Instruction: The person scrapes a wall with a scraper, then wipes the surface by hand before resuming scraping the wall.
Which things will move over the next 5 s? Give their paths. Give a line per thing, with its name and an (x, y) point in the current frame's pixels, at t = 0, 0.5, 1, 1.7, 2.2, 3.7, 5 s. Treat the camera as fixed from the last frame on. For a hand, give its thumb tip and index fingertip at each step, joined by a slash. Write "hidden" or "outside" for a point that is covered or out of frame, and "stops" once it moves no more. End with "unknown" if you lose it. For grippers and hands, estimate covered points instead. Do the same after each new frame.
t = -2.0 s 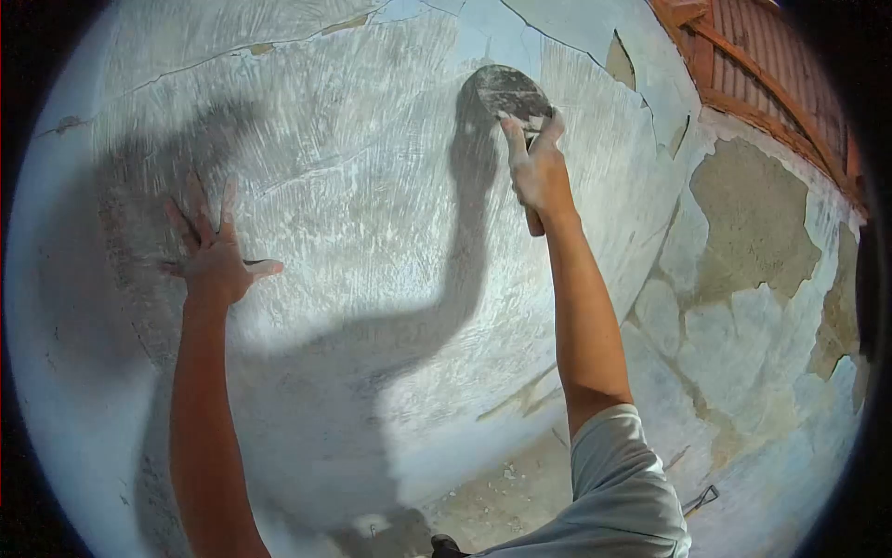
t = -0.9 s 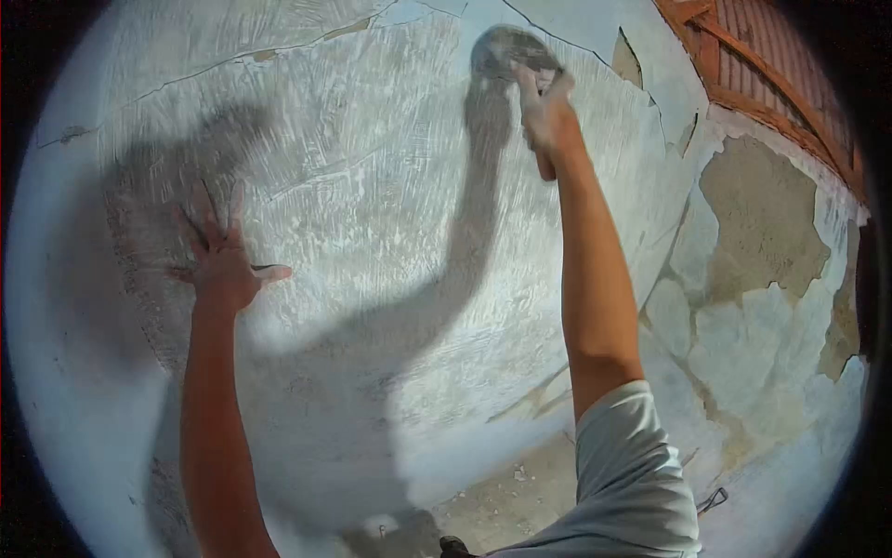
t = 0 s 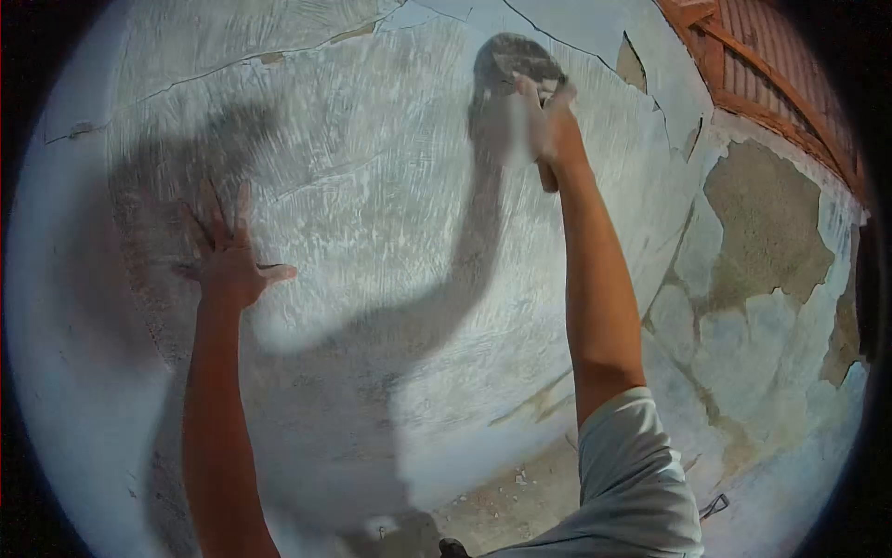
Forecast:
round-bladed metal scraper with wooden handle: (535, 77) (529, 97) (531, 114) (544, 47) (544, 61) (540, 98) (542, 52)
right hand: (518, 90)/(571, 90) (519, 102)/(570, 95) (519, 114)/(568, 113) (526, 60)/(574, 75) (530, 75)/(574, 83) (530, 114)/(580, 101) (525, 62)/(568, 72)

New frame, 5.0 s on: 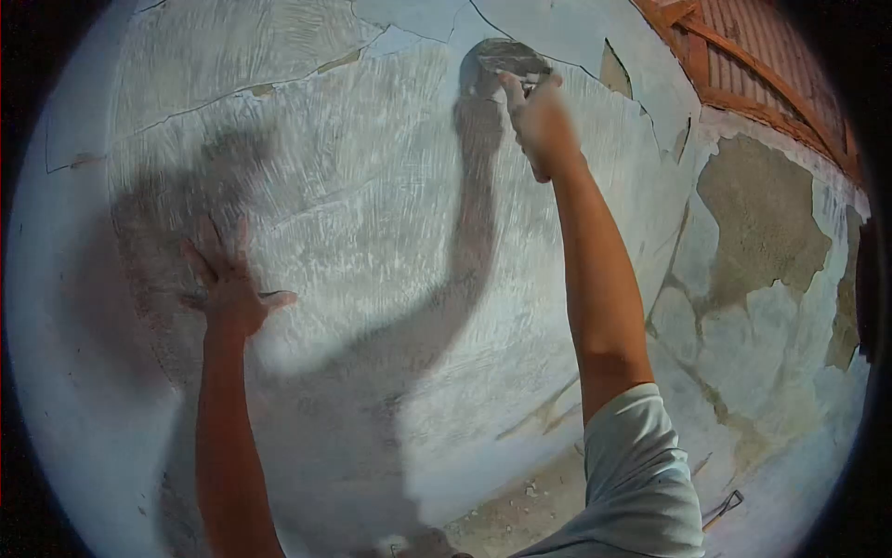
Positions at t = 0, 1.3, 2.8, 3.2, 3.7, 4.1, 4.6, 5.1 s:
round-bladed metal scraper with wooden handle: (523, 68) (517, 64) (510, 63) (505, 106) (507, 105) (508, 129) stops
right hand: (505, 80)/(550, 87) (496, 77)/(548, 87) (493, 74)/(545, 82) (490, 109)/(543, 105) (498, 112)/(544, 112) (494, 135)/(543, 127) (489, 137)/(543, 126) (486, 138)/(541, 127)

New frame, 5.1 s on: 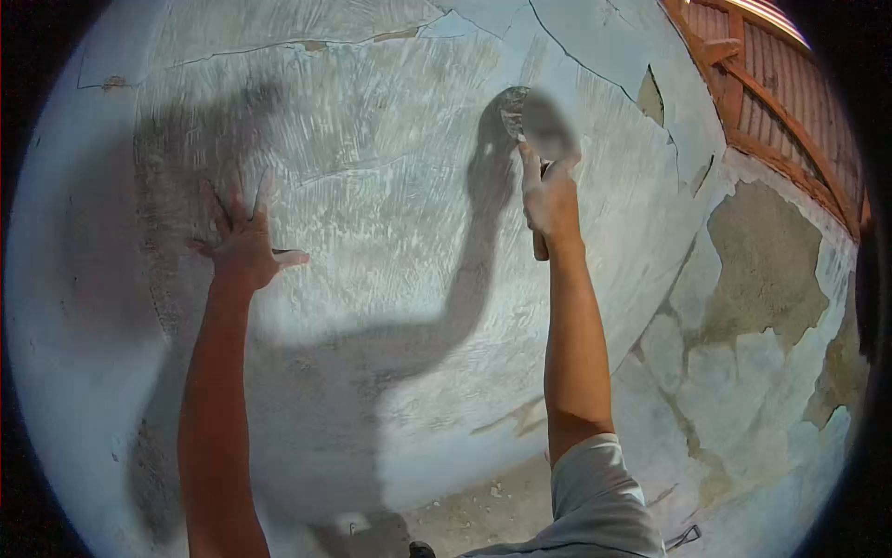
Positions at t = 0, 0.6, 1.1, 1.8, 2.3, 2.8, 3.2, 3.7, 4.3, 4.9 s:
round-bladed metal scraper with wooden handle: (542, 135) (545, 113) (542, 123) (563, 59) (560, 59) (550, 77) (537, 132) (535, 133) (533, 134) (530, 141)
right hand: (528, 136)/(578, 136) (528, 115)/(578, 122) (526, 120)/(575, 124) (542, 63)/(582, 85) (537, 66)/(589, 89) (533, 87)/(582, 97) (523, 134)/(573, 135) (521, 135)/(569, 136) (518, 140)/(568, 141) (509, 150)/(563, 147)

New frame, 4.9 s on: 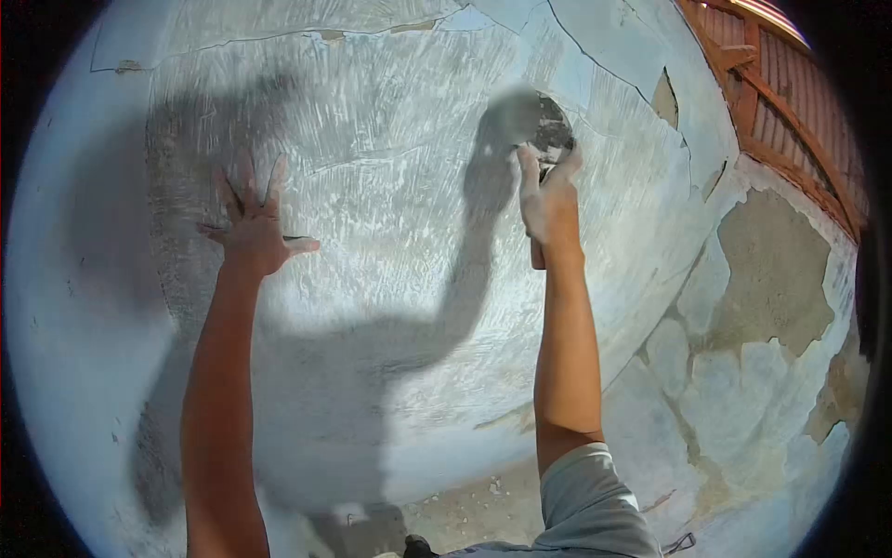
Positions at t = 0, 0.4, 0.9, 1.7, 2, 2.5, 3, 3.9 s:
round-bladed metal scraper with wooden handle: (545, 137) (574, 49) (570, 56) (566, 70) (553, 104) (539, 130) (548, 96) (553, 71)
right hand: (524, 145)/(577, 144) (548, 52)/(599, 77) (546, 61)/(601, 81) (539, 78)/(583, 90) (530, 105)/(586, 117) (519, 135)/(576, 135) (529, 105)/(583, 114) (528, 76)/(588, 94)

